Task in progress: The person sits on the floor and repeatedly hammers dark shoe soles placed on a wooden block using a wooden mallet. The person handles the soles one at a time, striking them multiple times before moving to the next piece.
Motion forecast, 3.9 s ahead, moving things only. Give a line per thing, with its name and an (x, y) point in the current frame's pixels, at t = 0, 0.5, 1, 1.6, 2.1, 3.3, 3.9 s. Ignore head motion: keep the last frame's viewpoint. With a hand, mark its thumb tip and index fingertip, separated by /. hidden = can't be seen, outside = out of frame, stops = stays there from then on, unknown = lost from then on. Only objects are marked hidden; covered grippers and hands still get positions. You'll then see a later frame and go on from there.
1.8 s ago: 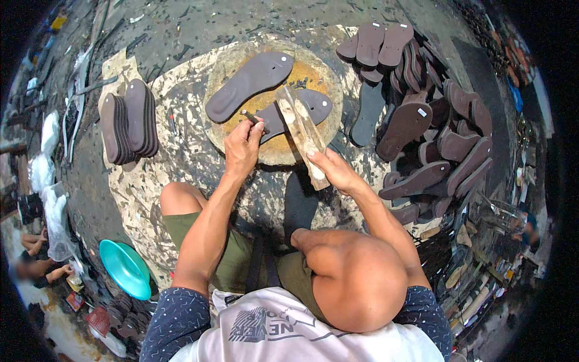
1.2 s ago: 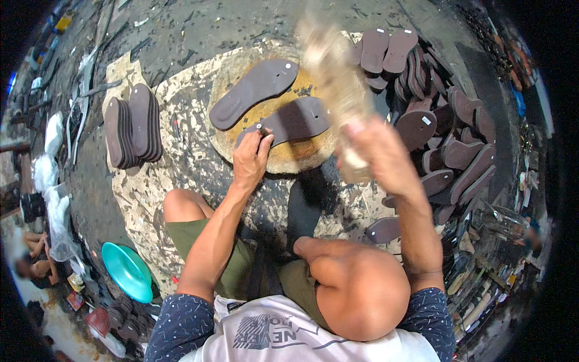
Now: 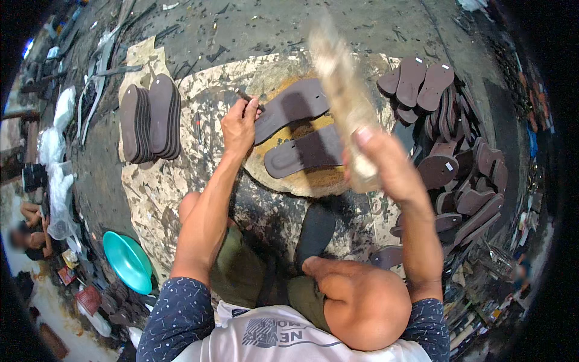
wooden mallet: (344, 104) (308, 138) (327, 110) (308, 145) (377, 157) (372, 189) (372, 155)
dark metal hole punch: (248, 100) (252, 105) (261, 113) (230, 112) hidden (348, 212) hidden
dark brown shoe sole: (289, 107) (289, 107) (289, 107) (289, 107) (288, 102) (488, 187) (488, 187)
dark brown shoe sole: (162, 114) (162, 114) (162, 114) (162, 114) hidden (165, 108) (314, 138)
left hand: (250, 102)/(251, 105) (252, 101)/(250, 100) (264, 115)/(264, 115) (239, 108)/(245, 114) (263, 133)/(266, 104) (177, 122)/(156, 104) (305, 177)/(309, 147)
right hand: (360, 127)/(344, 137) (316, 144)/(314, 153) (339, 130)/(326, 149) (316, 162)/(311, 168) (360, 186)/(373, 170) (361, 207)/(369, 202) (360, 187)/(376, 167)

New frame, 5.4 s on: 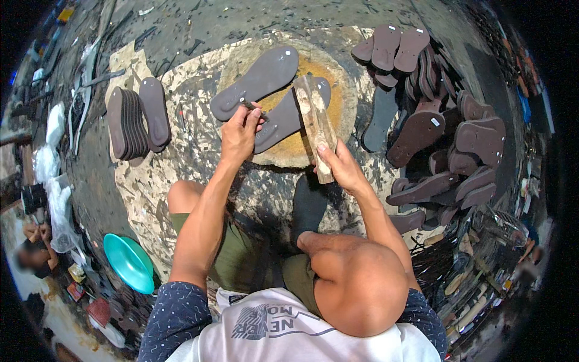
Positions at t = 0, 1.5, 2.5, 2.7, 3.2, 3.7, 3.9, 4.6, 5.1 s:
wooden mallet: (316, 129) (314, 139) (321, 136) (321, 114) (267, 99) (292, 107) (300, 58) (290, 119) (363, 128)
dark metal hole punch: (252, 109) (268, 121) (222, 82) (227, 83) (236, 85) (236, 95) (235, 95) (196, 122) hidden
metal hole punch with red band: (185, 119) (185, 119) (185, 119) (185, 119) (185, 119) (185, 119) (185, 119) (198, 104) (208, 92)
left hand: (257, 109)/(258, 109) (275, 128)/(273, 125) (223, 79)/(228, 80) (230, 82)/(232, 83) (239, 94)/(235, 90) (238, 91)/(240, 93) (240, 96)/(239, 96) (196, 105)/(193, 113) (210, 95)/(211, 93)
right hand: (322, 145)/(321, 140) (326, 151)/(319, 163) (332, 153)/(326, 164) (332, 131)/(323, 141) (275, 115)/(275, 115) (297, 117)/(294, 130) (313, 68)/(305, 93) (302, 129)/(298, 139) (358, 148)/(355, 143)

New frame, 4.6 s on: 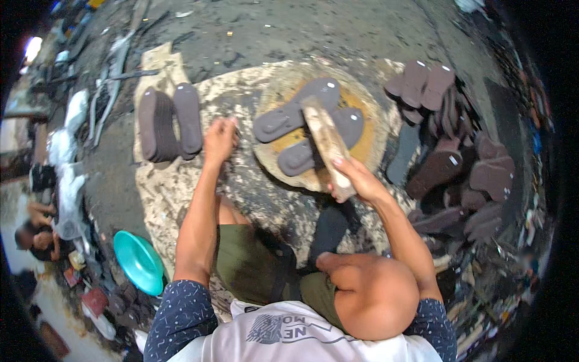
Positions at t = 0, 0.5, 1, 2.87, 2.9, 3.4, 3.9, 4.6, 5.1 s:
wooden mallet: (327, 148) (389, 162) (371, 174) (359, 147) (360, 149) (473, 165) (348, 112) (382, 168) (389, 172)
metal hole punch with red band: (236, 118) (247, 109) (327, 104) (300, 83) (301, 82) (320, 85) (333, 131) (350, 192) (358, 196)
dark brown shoe sole: (295, 110) (295, 110) (295, 110) (295, 110) (295, 110) (295, 110) (295, 110) (372, 121) (497, 177)
dark brown shoe sole: (318, 143) (318, 143) (318, 143) (318, 143) (318, 143) (318, 143) (318, 143) (369, 132) hidden
left hand: (234, 119)/(230, 126) (250, 112)/(250, 109) (335, 112)/(331, 104) (304, 82)/(305, 83) (305, 82)/(306, 83) (320, 92)/(319, 88) (330, 134)/(326, 132) (350, 164)/(357, 127) (272, 93)/(262, 72)
right hand: (337, 158)/(331, 166) (384, 180)/(381, 175) (373, 191)/(369, 182) (366, 161)/(356, 155) (367, 161)/(356, 155) (397, 124)/(386, 112) (347, 134)/(348, 131) (366, 188)/(369, 186) (375, 191)/(369, 195)

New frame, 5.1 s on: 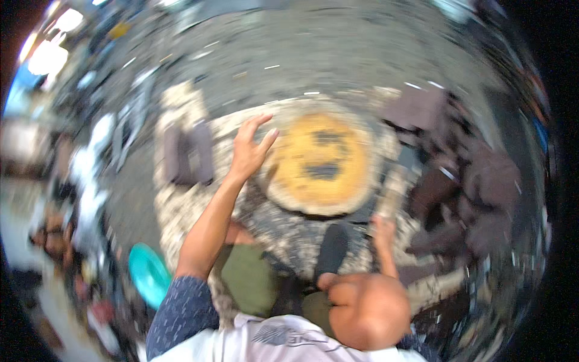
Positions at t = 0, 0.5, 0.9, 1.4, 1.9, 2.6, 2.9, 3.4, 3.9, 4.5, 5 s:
wooden mallet: (391, 195) (398, 198) (390, 206) (386, 180) (379, 183) (372, 193) (371, 194) (478, 235) (368, 202) (410, 141) (360, 169)
metal hole punch with red band: (363, 221) (370, 224) (365, 227) (360, 212) (354, 216) (341, 167) (342, 169) (349, 174) (322, 136) (322, 137) (325, 143)
dark brown shoe sole: hidden (198, 135) (315, 137) (296, 134) stops
dark brown shoe sole: hidden (195, 133) (314, 133) (319, 150) (313, 160) stops
dark brown shoe sole: (172, 154) (189, 131) (313, 128) (329, 168) (333, 186) (326, 192) stops
left hand: (270, 132)/(261, 114) (200, 158)/(184, 137) (297, 158)/(300, 133) (313, 193)/(315, 173) (325, 215)/(330, 195) (346, 170)/(344, 169) (347, 174)/(344, 172) (353, 183)/(352, 177) (326, 140)/(327, 142) (332, 145)/(331, 142) (331, 143)/(330, 146)
right hand: (378, 215)/(374, 219) (384, 217)/(386, 216) (378, 221)/(380, 219) (376, 205)/(381, 194) (366, 208)/(374, 200) (373, 206)/(376, 201) (373, 206)/(375, 200) (420, 219)/(421, 185) (371, 218)/(365, 218) (419, 164)/(404, 160) (364, 183)/(356, 189)

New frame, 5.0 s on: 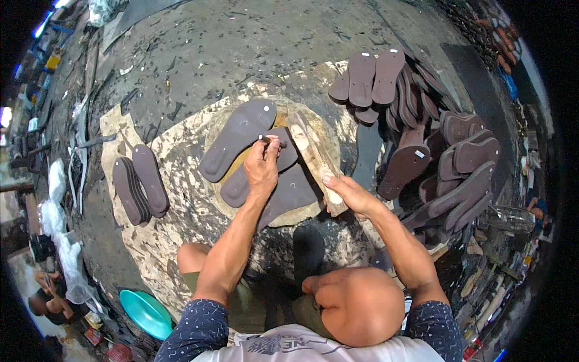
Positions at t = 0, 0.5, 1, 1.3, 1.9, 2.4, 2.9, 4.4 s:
wooden mallet: (316, 163) (312, 163) (345, 77) (278, 118) (319, 138) (340, 166) (289, 177) (323, 189)
dark metal hole punch: hidden hidden hidden hidden hidden (203, 182) (238, 197) (238, 191)
metal hole punch with red band: (270, 141) (237, 109) (233, 113) (250, 113) (172, 182) stops
left hand: (276, 141)/(276, 143) (238, 105)/(240, 109) (247, 113)/(245, 113) (255, 121)/(250, 115) (188, 186)/(178, 191) (205, 194)/(200, 177) (249, 196)/(251, 190) (247, 192)/(244, 184)
right hand: (323, 180)/(316, 184) (321, 177)/(311, 178) (352, 109)/(326, 112) (290, 142)/(294, 151) (328, 158)/(325, 157) (345, 186)/(343, 184) (301, 202)/(294, 188) (327, 210)/(322, 200)

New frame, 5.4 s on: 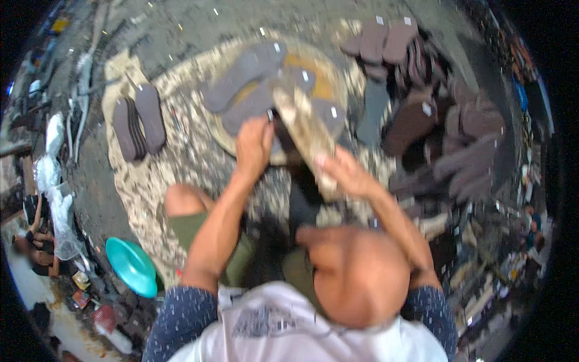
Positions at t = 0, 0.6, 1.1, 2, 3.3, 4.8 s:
wooden mallet: (306, 134) (352, 106) (315, 155) (373, 32) (351, 119) (268, 88)
dark metal hole punch: (270, 118) (264, 128) (237, 123) (232, 91) (265, 111) (214, 81)
left hand: (272, 128)/(270, 120) (275, 134)/(272, 133) (247, 117)/(250, 117) (242, 96)/(240, 94) (256, 118)/(255, 111) (210, 79)/(212, 80)
right hand: (315, 176)/(310, 171) (374, 133)/(351, 133) (327, 167)/(322, 170) (377, 56)/(343, 40) (309, 138)/(309, 129) (276, 97)/(275, 109)

